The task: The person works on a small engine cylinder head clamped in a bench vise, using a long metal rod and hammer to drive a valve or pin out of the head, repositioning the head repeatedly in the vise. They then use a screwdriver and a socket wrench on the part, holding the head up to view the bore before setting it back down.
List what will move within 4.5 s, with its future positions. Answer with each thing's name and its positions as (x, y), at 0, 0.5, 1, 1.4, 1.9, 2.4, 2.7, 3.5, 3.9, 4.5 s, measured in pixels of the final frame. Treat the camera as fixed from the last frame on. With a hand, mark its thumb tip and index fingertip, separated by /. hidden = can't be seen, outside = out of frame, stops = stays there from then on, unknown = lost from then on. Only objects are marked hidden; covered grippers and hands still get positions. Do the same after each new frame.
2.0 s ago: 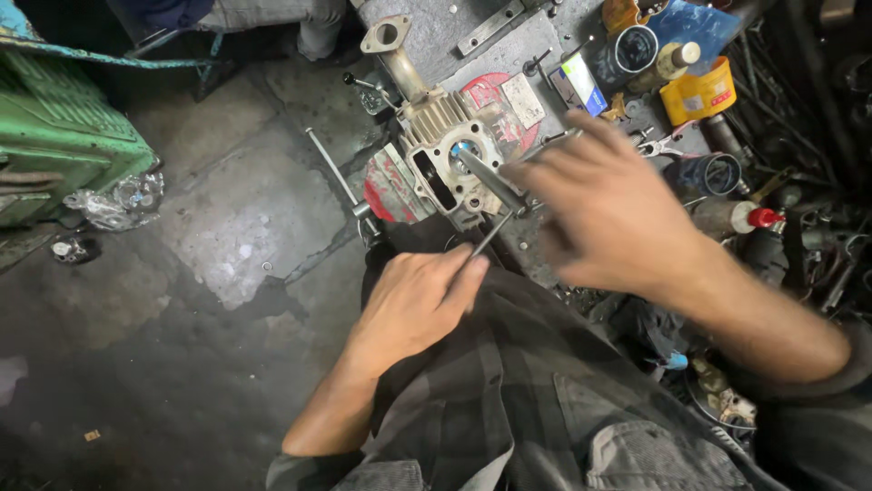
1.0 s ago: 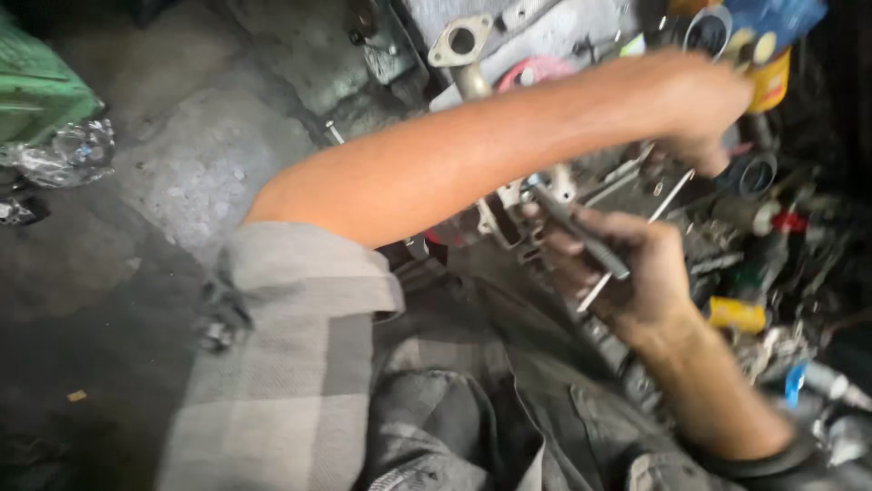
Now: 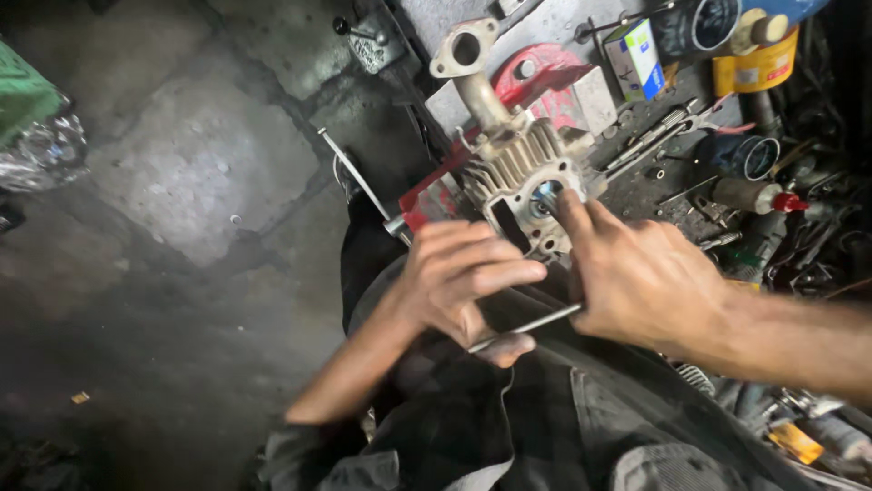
metal T-handle tool: (580, 303) (615, 262) (569, 282) (595, 299) (627, 269) (564, 300) (610, 299) (610, 270) (601, 306) (623, 273)
left hand: (544, 324)/(540, 244) (755, 175)/(670, 131) (511, 314)/(487, 248) (598, 293)/(614, 174) (758, 172)/(637, 157) (522, 345)/(502, 304) (610, 306)/(627, 204) (542, 319)/(501, 322) (573, 316)/(576, 214) (676, 221)/(550, 236)
right hand: (584, 286)/(579, 199) (683, 251)/(660, 199) (570, 265)/(580, 192) (577, 307)/(570, 231) (698, 251)/(696, 200) (577, 269)/(584, 202) (581, 320)/(573, 236) (633, 282)/(613, 211) (586, 301)/(583, 218) (710, 238)/(738, 179)

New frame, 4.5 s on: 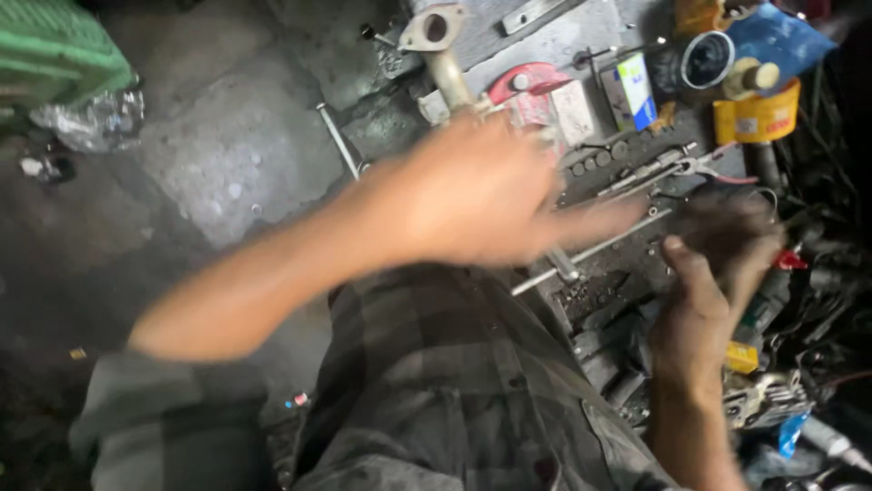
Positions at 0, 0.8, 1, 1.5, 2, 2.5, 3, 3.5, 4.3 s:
metal T-handle tool: (564, 267) (547, 279) (536, 288) (582, 297) (566, 273) (524, 310) (591, 287) (547, 287) (587, 292)
left hand: (617, 217)/(501, 224) (464, 322)/(451, 312) (444, 343)/(445, 247) (696, 217)/(660, 170) (533, 310)/(469, 306) (463, 342)/(478, 259) (722, 193)/(673, 139) (476, 335)/(435, 340) (685, 246)/(639, 194)
right hand: (662, 249)/(697, 194) (563, 287)/(536, 188) (546, 295)/(543, 193) (553, 268)/(540, 236) (631, 292)/(649, 235) (536, 329)/(552, 213) (578, 233)/(539, 217) (559, 297)/(538, 199) (581, 240)/(543, 226)

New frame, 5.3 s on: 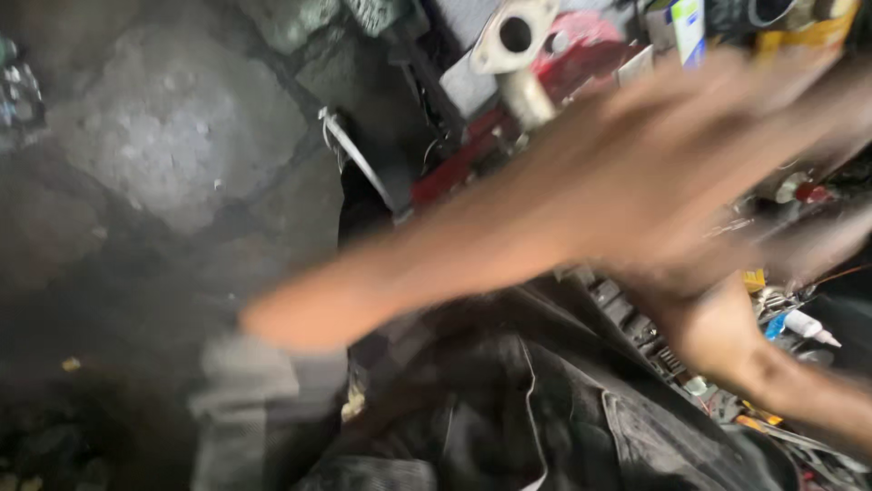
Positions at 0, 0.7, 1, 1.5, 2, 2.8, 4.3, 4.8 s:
metal T-handle tool: hidden (642, 285) (584, 316) (644, 291) (627, 280) (673, 291) (651, 273) (590, 317)
left hand: (780, 220)/(774, 137) (572, 342)/(521, 346) (552, 356)/(535, 293) (738, 224)/(697, 187) (548, 336)/(508, 337) (775, 188)/(728, 138) (792, 221)/(674, 178) (540, 399)/(530, 303)
right hand: (617, 278)/(599, 255) (680, 310)/(676, 239) (597, 290)/(608, 208) (654, 266)/(594, 229) (659, 305)/(666, 241) (668, 252)/(597, 226) (742, 272)/(740, 212) (603, 279)/(616, 205)

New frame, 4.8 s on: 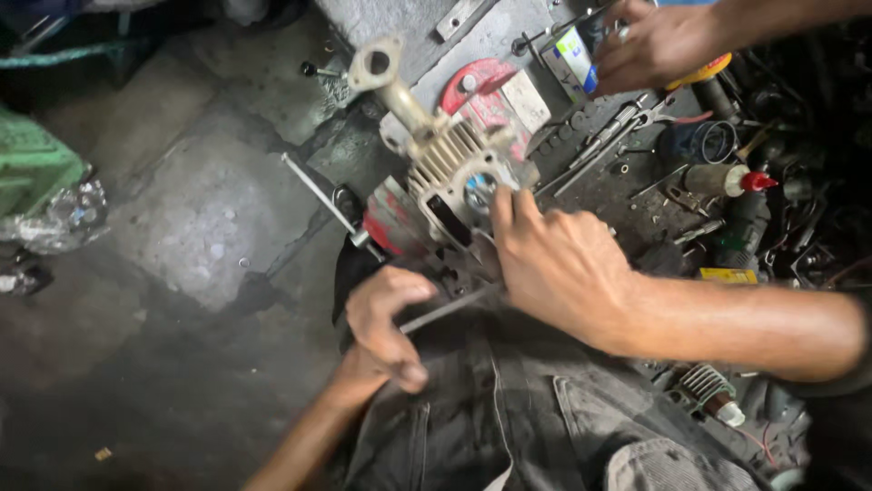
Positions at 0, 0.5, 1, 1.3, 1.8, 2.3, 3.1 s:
metal T-handle tool: (504, 282) (585, 262) (555, 247) (515, 265) (532, 259) (553, 252) (634, 187)
left hand: (450, 348)/(441, 271) (675, 117)/(652, 55) (567, 267)/(513, 267) (465, 326)/(450, 304) (571, 196)/(586, 108) (587, 55)/(581, 30) (419, 257)/(408, 251)
right hand: (524, 256)/(519, 189) (525, 220)/(505, 219) (643, 241)/(659, 174) (519, 238)/(507, 175) (530, 282)/(517, 234) (631, 309)/(561, 233) (598, 242)/(599, 218)

